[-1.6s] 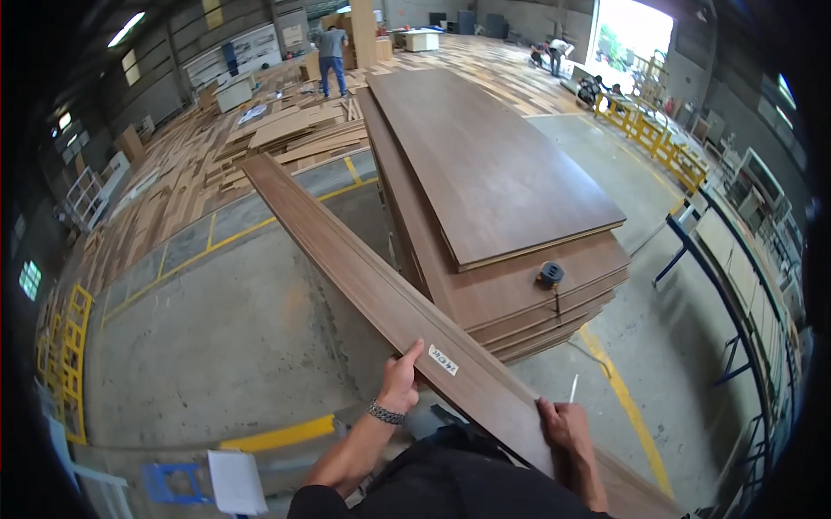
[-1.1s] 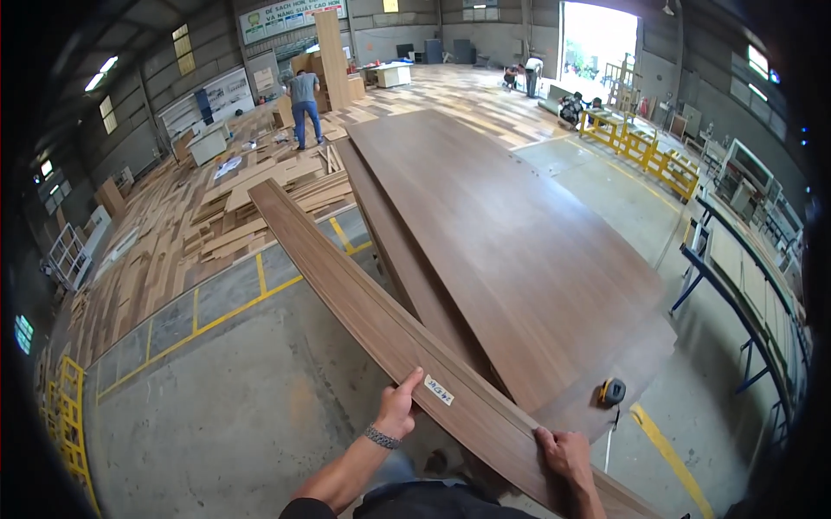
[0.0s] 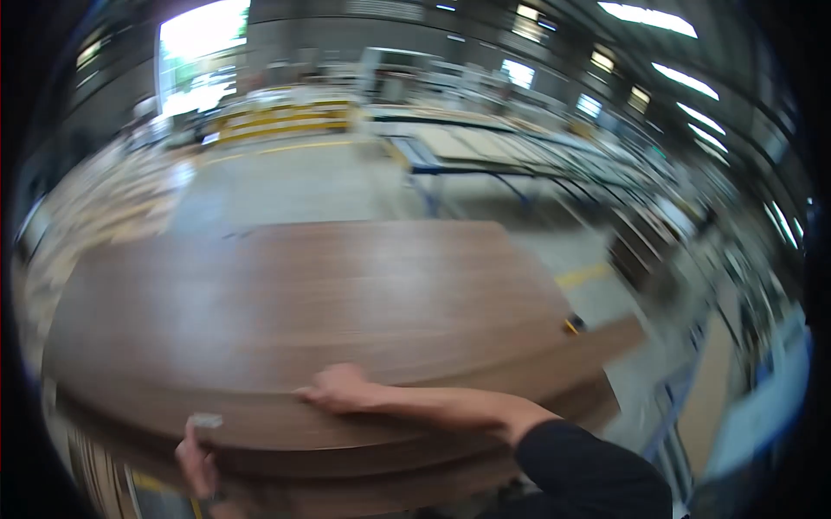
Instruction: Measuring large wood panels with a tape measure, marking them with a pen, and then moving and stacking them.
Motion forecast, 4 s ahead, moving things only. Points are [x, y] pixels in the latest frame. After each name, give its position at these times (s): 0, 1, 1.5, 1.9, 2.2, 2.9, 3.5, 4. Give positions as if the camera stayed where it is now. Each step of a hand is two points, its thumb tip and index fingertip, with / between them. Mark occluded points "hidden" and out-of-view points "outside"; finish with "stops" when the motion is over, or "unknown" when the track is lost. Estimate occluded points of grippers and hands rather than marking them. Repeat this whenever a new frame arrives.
long narrow wood plank with white label: [247, 420] [485, 366] [583, 371] [528, 362] [564, 359] [640, 312] [675, 286] [675, 286]
left hand: [185, 433]/[185, 427] [434, 372]/[420, 355] [514, 422]/[488, 419] [486, 393]/[457, 397] [519, 397]/[501, 408] [603, 302]/[598, 302] [593, 302]/[582, 307] [686, 228]/[687, 214]
right hand: [301, 393]/[327, 393] [561, 460]/[567, 445] [614, 470]/[610, 463] [614, 461]/[608, 457] [626, 447]/[623, 444] [659, 404]/[658, 406] [687, 338]/[684, 337] [686, 322]/[683, 322]

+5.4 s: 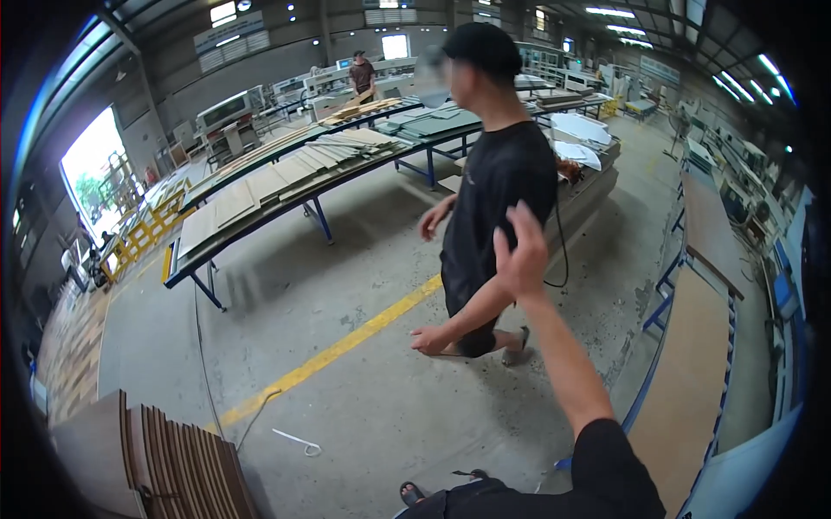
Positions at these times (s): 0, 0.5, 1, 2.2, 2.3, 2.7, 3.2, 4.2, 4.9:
left hand: outside [300, 508]/outside [369, 499]/[372, 508] outside [389, 514]/outside outside [333, 475]/[338, 486] [651, 478]/[653, 469] outside
right hand: [501, 230]/[512, 210] [305, 189]/[298, 187] [743, 446]/outside [642, 502]/[623, 515] [606, 516]/outside unknown

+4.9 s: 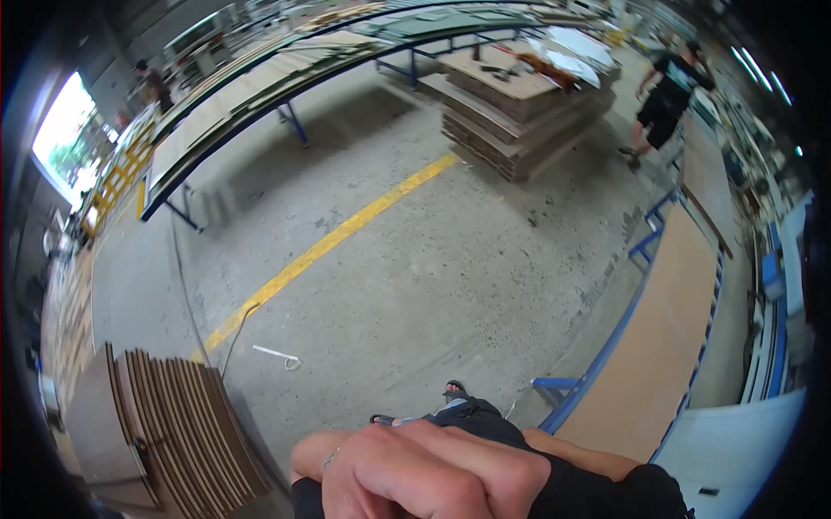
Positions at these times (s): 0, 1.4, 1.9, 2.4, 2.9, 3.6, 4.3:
yellow and black tape measure: [139, 445] [139, 445] [161, 446] [161, 506] [158, 471] [156, 459] [154, 447]
black pen: hidden hidden hidden hidden [70, 435] [144, 426] [160, 492]
left hand: outside [290, 493]/[304, 498] [223, 495]/[230, 494] [162, 500]/[162, 495] [162, 467]/[160, 470] [153, 496]/[153, 489] [129, 492]/[135, 496]
right hand: [509, 453]/[510, 445] [150, 432]/[133, 419] [165, 444]/[172, 442] unknown

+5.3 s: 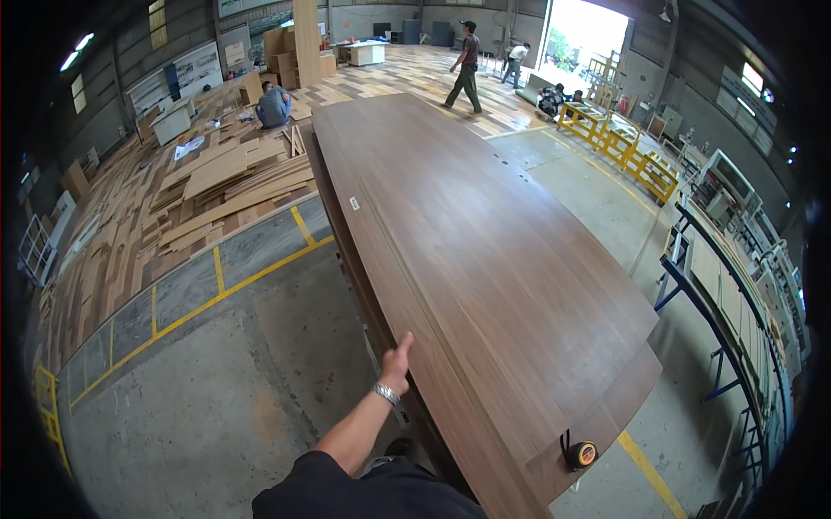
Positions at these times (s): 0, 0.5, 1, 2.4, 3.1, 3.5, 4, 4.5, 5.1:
long narrow wood plank with white label: [379, 253] [376, 270] [371, 274] [375, 254] [414, 297] [410, 296] [405, 290] [435, 321] [440, 322]
black pen: hidden hidden hidden outside outside outside [521, 507] [519, 485] [516, 485]
left hand: [409, 333]/[415, 345] [411, 362]/[420, 373] [413, 378]/[404, 386] [416, 299]/[385, 289] [397, 263]/[376, 265] [392, 262]/[373, 264] [374, 242]/[358, 246] [399, 281]/[394, 284] [388, 276]/[382, 276]
right hand: outside outside outside outside [554, 509]/[542, 512] [552, 510]/[541, 512] [505, 495]/[524, 495] [493, 487]/[512, 478] [500, 489]/[517, 479]

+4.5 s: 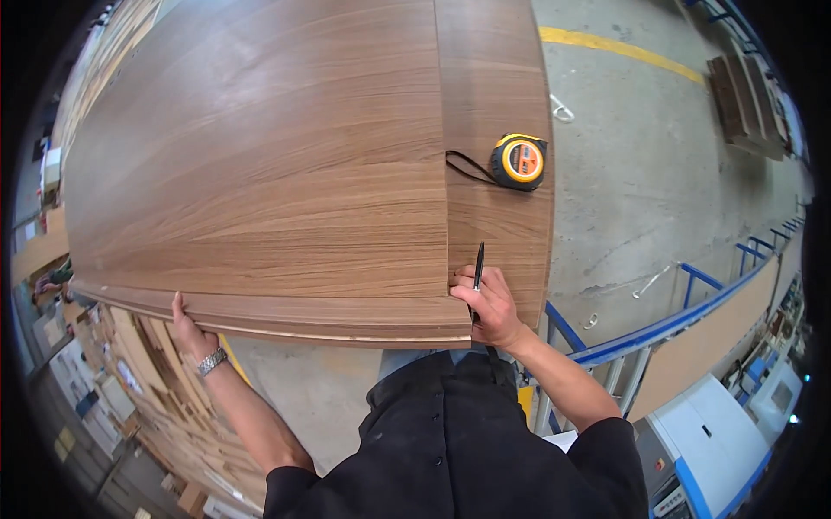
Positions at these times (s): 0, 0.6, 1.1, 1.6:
long narrow wood plank with white label: [195, 311] [193, 314] [172, 308] [163, 317]

